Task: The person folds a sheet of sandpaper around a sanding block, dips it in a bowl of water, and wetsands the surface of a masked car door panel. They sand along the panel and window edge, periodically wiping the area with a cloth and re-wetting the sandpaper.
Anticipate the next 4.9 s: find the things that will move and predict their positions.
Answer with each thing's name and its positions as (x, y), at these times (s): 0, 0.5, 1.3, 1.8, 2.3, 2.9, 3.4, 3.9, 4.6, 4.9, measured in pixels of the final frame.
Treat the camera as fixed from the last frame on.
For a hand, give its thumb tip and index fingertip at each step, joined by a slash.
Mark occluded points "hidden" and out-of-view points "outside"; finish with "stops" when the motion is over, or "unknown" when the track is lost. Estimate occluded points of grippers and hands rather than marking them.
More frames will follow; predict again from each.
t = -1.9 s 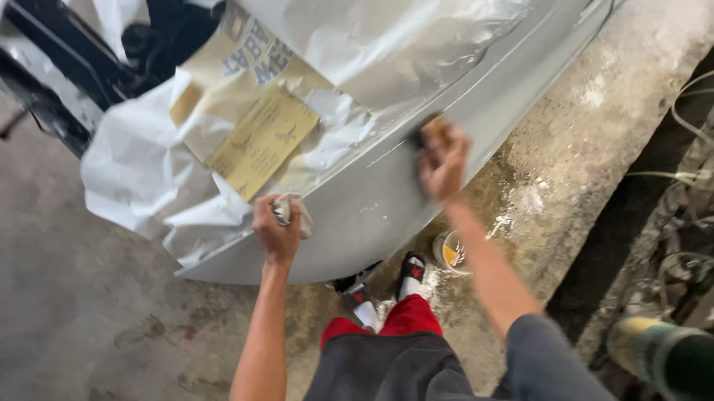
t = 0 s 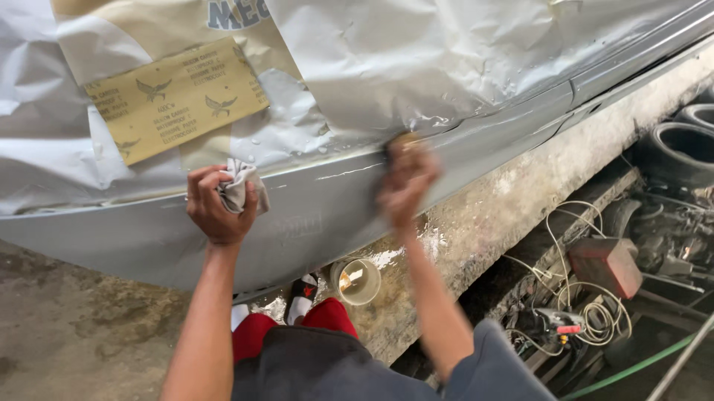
crumpled white cloth: (241, 186) (240, 186) (237, 182) (230, 190) (221, 198) (207, 230) (198, 235) (191, 238) (171, 247) (161, 255)
folded black and yellow sandpaper: (403, 149) (499, 136) (331, 183) (455, 167) (452, 172) (409, 168) (284, 195) (330, 192) (296, 204) (484, 167)
left hand: (250, 175)/(224, 173) (249, 174)/(221, 172) (247, 171)/(219, 168) (234, 180)/(206, 180) (224, 197)/(194, 194) (208, 218)/(185, 219) (197, 229)/(171, 227) (189, 236)/(164, 237) (170, 247)/(138, 247) (157, 258)/(119, 257)
right hand: (413, 166)/(421, 136) (474, 146)/(478, 128) (340, 196)/(320, 193) (444, 170)/(439, 169) (439, 177)/(434, 178) (407, 179)/(398, 171) (314, 211)/(301, 197) (340, 210)/(325, 204) (327, 221)/(307, 221) (467, 174)/(464, 176)

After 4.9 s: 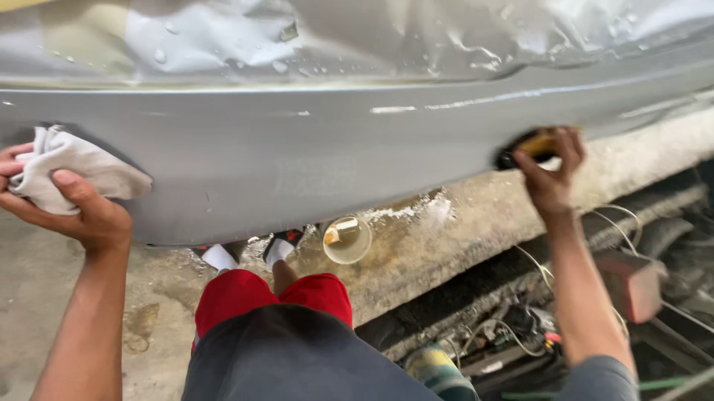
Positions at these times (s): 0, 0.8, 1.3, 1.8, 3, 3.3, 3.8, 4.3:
crumpled white cloth: (76, 169) (386, 171) (302, 135) (310, 113) (342, 190) (299, 204) (292, 221) (301, 256)
folded black and yellow sandpaper: (529, 148) (546, 140) (539, 136) (337, 157) (369, 215) (356, 216) (343, 225) (343, 269)
left hand: (64, 173)/(15, 161) (390, 179)/(376, 157) (308, 150)/(278, 111) (315, 114)/(304, 74) (358, 217)/(363, 196) (339, 221)/(356, 206) (324, 242)/(329, 217) (321, 290)/(343, 251)
right hand: (503, 152)/(499, 153) (517, 151)/(529, 136) (507, 139)/(529, 126) (310, 153)/(367, 165) (391, 226)/(415, 212) (395, 237)/(415, 227) (375, 233)/(392, 219) (343, 265)/(373, 226)

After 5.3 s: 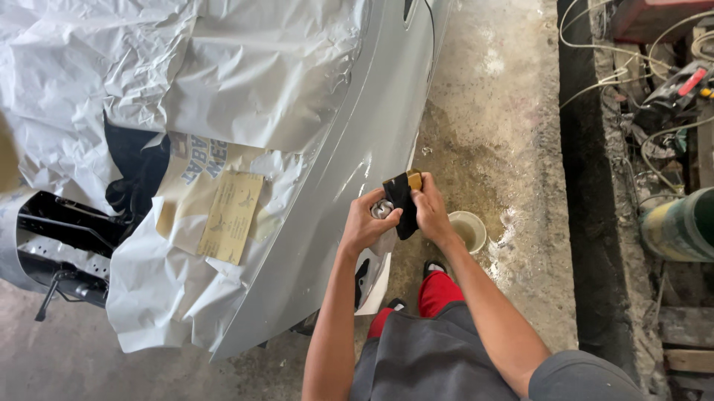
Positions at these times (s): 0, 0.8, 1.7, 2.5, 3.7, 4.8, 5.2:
crumpled white cloth: (382, 215) (374, 236) (391, 263) (384, 274) (384, 281) (391, 279) (390, 282)
folded black and yellow sandpaper: (403, 200) (387, 206) (390, 230) (389, 241) (382, 241) (376, 235) (376, 237)
brown sanding block: hidden hidden (402, 211) (402, 226) stops
left hand: (399, 213)/(395, 194) (374, 207)/(385, 194) (375, 215)/(392, 199) (374, 224)/(385, 206) (373, 230)/(383, 216) (369, 245)/(386, 224) (368, 241)/(389, 224)
right hand: (413, 184)/(410, 177) (401, 227)/(394, 165) (418, 244)/(418, 181) (413, 259)/(416, 197) (416, 262)/(417, 201) stops

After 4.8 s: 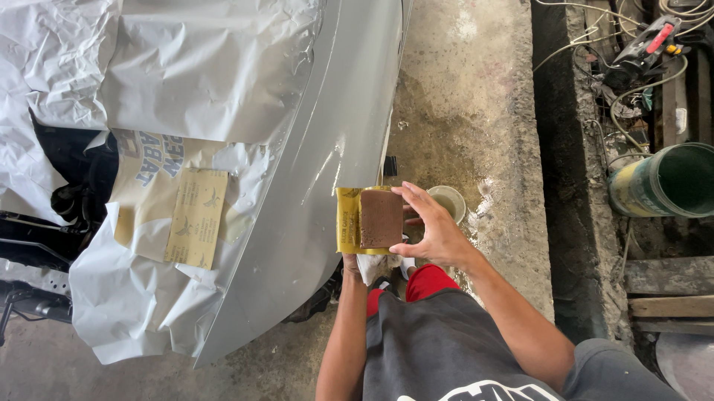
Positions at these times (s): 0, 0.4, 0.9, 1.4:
crumpled white cloth: (374, 265) (373, 268) (373, 266) (370, 231)
folded black and yellow sandpaper: (356, 222) (355, 224) (363, 221) (386, 209)
brown sanding block: (380, 218) (385, 217) (390, 216) (402, 206)
left hand: (349, 234)/(365, 209) (347, 229)/(368, 208) (361, 225)/(365, 208) (392, 230)/(373, 202)
right hand: (392, 252)/(394, 188) (396, 252)/(398, 187) (404, 247)/(403, 187) (405, 229)/(416, 172)

